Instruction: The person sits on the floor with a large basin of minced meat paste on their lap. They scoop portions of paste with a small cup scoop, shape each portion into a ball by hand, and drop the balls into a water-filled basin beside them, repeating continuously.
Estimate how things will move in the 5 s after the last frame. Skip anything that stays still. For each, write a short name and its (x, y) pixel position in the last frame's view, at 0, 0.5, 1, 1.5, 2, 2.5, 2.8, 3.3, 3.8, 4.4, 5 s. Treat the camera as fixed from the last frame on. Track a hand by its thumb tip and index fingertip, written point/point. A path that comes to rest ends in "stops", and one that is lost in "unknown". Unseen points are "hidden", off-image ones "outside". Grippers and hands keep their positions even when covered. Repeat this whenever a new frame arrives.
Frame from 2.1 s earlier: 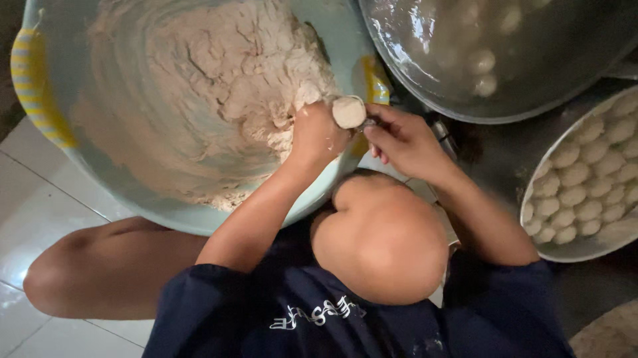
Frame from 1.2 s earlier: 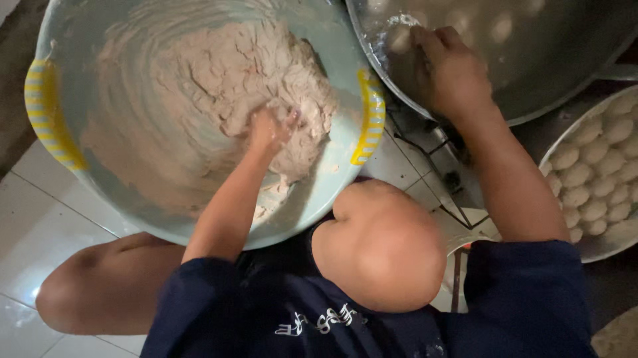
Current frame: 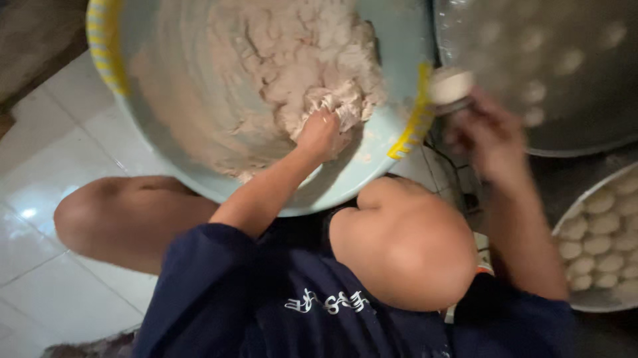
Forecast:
small cup scoop: (451, 88) (529, 43) (445, 64) (397, 91) (399, 77) outside outside (377, 79) (419, 43) outside (389, 81)
minced meat paste: (314, 70) (315, 65) (296, 57) (296, 57) (297, 53) (314, 67) (307, 61) (294, 46) (307, 61) (307, 67) (301, 47)
meatball: hidden hidden (354, 90) (370, 96) (398, 75) outside hidden hidden hidden hidden hidden
meatball: hidden hidden hidden hidden hidden hidden hidden (353, 90) (418, 41) outside hidden
left hand: (349, 138)/(334, 128) (315, 68)/(296, 74) (364, 99)/(361, 86) (386, 104)/(372, 90) (358, 110)/(342, 95) (294, 40)/(274, 30) (330, 86)/(313, 85) (366, 93)/(359, 91) (329, 118)/(313, 106) (328, 96)/(310, 87) (369, 97)/(356, 92)
right hand: (463, 117)/(456, 94) (521, 89)/(529, 74) (454, 98)/(467, 75) (410, 124)/(415, 92) (419, 100)/(411, 88) outside (541, 20)/outside (390, 108)/(391, 73) (435, 71)/(422, 72) (543, 4)/outside (398, 113)/(397, 93)

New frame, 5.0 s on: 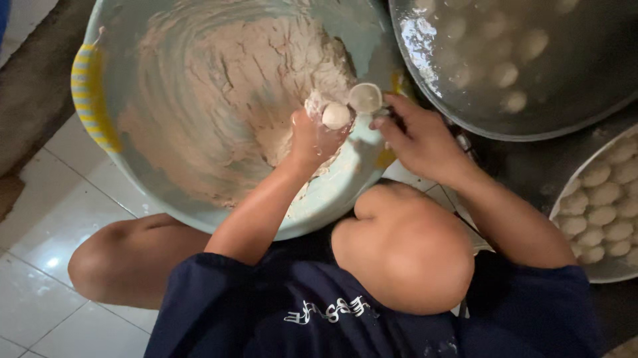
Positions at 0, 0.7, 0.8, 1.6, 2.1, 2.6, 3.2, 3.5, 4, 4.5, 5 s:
small cup scoop: (366, 98) outside outside (356, 105) outside (359, 104) outside outside (359, 87) (352, 89) outside
minced meat paste: (279, 80) (287, 85) (286, 85) (284, 83) (290, 85) (277, 79) (287, 90) (287, 85) (283, 80) (275, 81) (290, 87)
meatball: (336, 115) outside outside hidden hidden hidden hidden hidden hidden hidden hidden
meatball: hidden hidden hidden (354, 104) outside hidden hidden hidden hidden hidden hidden
meatball: hidden hidden hidden hidden hidden (356, 106) outside hidden hidden hidden hidden
meatball: hidden hidden hidden hidden hidden hidden hidden hidden (329, 101) (351, 88) outside
left hand: (351, 114)/(338, 111) (339, 120)/(330, 118) (343, 110)/(337, 117) (342, 120)/(337, 114) (348, 105)/(342, 117) (362, 112)/(355, 110) (323, 108)/(310, 102) (319, 73)/(306, 76) (351, 100)/(332, 95) (335, 113)/(323, 113) (318, 54)/(307, 64)
right hand: (379, 127)/(376, 108) (432, 14)/outside (439, 16)/outside (376, 123)/(362, 100) (440, 24)/outside (376, 124)/(374, 95) (459, 3)/outside outside (382, 109)/(379, 78) (377, 106)/(362, 81) outside

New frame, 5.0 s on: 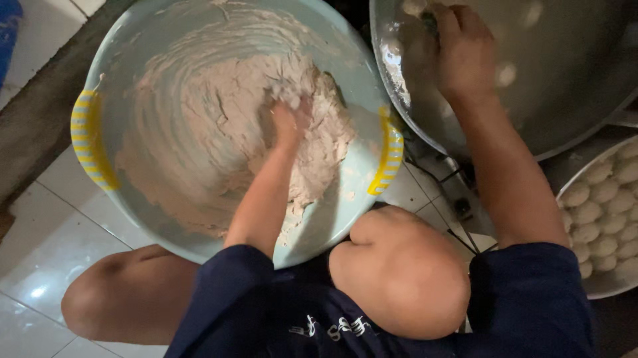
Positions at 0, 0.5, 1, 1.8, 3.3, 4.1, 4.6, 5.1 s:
small cup scoop: (418, 8) (372, 105) (341, 128) outside (198, 111) (462, 123) (538, 96) (558, 96)
blue plastic tray: (8, 35) (8, 35) (8, 35) (8, 35) (109, 122) (373, 72) (409, 65) (414, 81)
minced meat paste: (284, 119) (272, 119) (272, 119) (252, 137) (233, 210) (233, 210) (281, 169) (288, 158)
left hand: (310, 88)/(300, 97) (343, 126)/(339, 116) (347, 140)/(331, 131) (296, 194)/(284, 184) (279, 253)/(270, 245) (339, 126)/(331, 117) (279, 129)/(271, 102) (296, 146)/(274, 124)
right hand: (436, 37)/(438, 8) (393, 127)/(389, 112) (363, 149)/(350, 125) (412, 26)/(420, 24) (185, 151)/(173, 130) (407, 124)/(417, 122) (465, 104)/(502, 81) (481, 110)/(521, 82)

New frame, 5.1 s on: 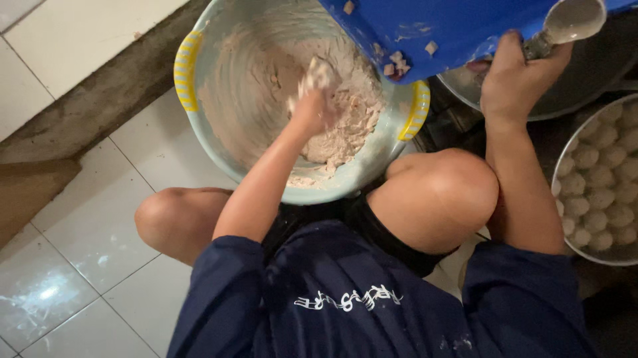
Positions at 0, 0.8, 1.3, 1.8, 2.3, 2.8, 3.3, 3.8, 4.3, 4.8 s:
small cup scoop: (573, 20) (422, 48) (406, 59) (416, 50) (466, 63) (497, 70) (520, 62) (403, 105) (412, 102) (530, 69)
blue plastic tray: (454, 22) (235, 18) (99, 96) (84, 50) (126, 41) (126, 41) (126, 41) hidden hidden hidden
minced meat paste: (334, 109) (338, 103) (338, 103) (338, 103) (338, 103) (335, 92) (336, 94) (349, 82) (337, 103) (336, 106)
meatball: hidden hidden hidden hidden hidden hidden hidden (375, 113) (411, 101) hidden
left hand: (342, 101)/(325, 82) (186, 148)/(197, 148) (100, 118)/(112, 120) (79, 88)/(88, 97) (286, 142)/(281, 136) (355, 145)/(345, 148) (360, 126)/(350, 125) (393, 114)/(379, 102) (362, 142)/(349, 142) (364, 153)/(351, 149)
right hand: (510, 40)/(542, 16) (397, 80)/(397, 77) (394, 92)/(399, 89) (400, 81)/(415, 61) (362, 107)/(338, 53) (489, 79)/(505, 79) (521, 88)/(532, 75) (417, 118)/(410, 110) (429, 112)/(419, 107) (536, 85)/(536, 83)

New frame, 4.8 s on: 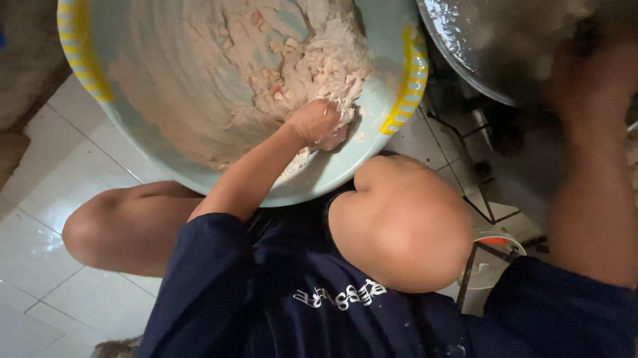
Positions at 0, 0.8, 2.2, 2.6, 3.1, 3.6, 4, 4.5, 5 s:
small cup scoop: (580, 18) (371, 106) (380, 100) (437, 63) (489, 33) outside (504, 21) (385, 98) (405, 77)
meatball: hidden hidden (367, 103) (436, 62) hidden hidden hidden hidden hidden
meatball: hidden hidden hidden hidden hidden hidden (334, 102) (346, 107) (345, 98)
left hand: (345, 129)/(331, 123) (370, 118)/(364, 112) (375, 109)/(369, 101) (345, 125)/(326, 124) (349, 108)/(335, 109) (341, 129)/(326, 121) (348, 116)/(341, 103) (369, 112)/(351, 98) (369, 104)/(355, 96)
right hand: (582, 44)/(582, 41) (389, 123)/(379, 99) (398, 121)/(388, 93) (462, 84)/(443, 94) (613, 20)/(612, 9) (532, 46)/(549, 16) (493, 60)/(510, 37) (406, 116)/(397, 102) (419, 105)/(413, 71)

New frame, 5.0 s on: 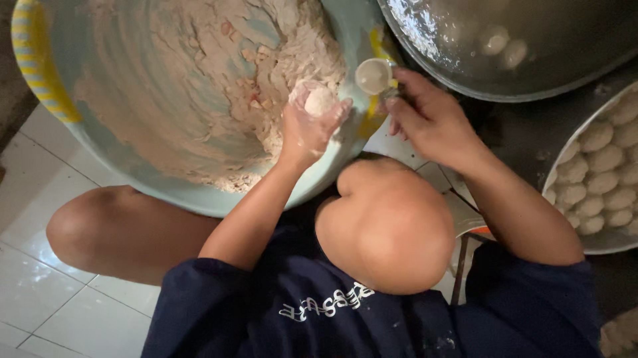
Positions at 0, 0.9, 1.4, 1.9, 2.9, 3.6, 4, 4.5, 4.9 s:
small cup scoop: (374, 77) hidden hidden (363, 89) outside (392, 71) (355, 99) hidden hidden
minced meat paste: (289, 65) (290, 72) (289, 69) (290, 66) (286, 63) (285, 68) (285, 68) (282, 69) (290, 79)
meatball: hidden hidden hidden hidden hidden (333, 94) (348, 102) hidden hidden
left hand: (343, 106)/(329, 99) (319, 128)/(307, 126) (325, 106)/(314, 105) (347, 103)/(328, 95) (336, 109)/(319, 109) (354, 95)/(345, 92) (354, 108)/(351, 99) (338, 73)/(331, 70) (314, 123)/(288, 129)
right hand: (389, 104)/(381, 71) outside outside (380, 111)/(371, 91) (548, 8)/outside (408, 97)/(405, 83) (373, 122)/(362, 86) (499, 23)/(493, 29) outside

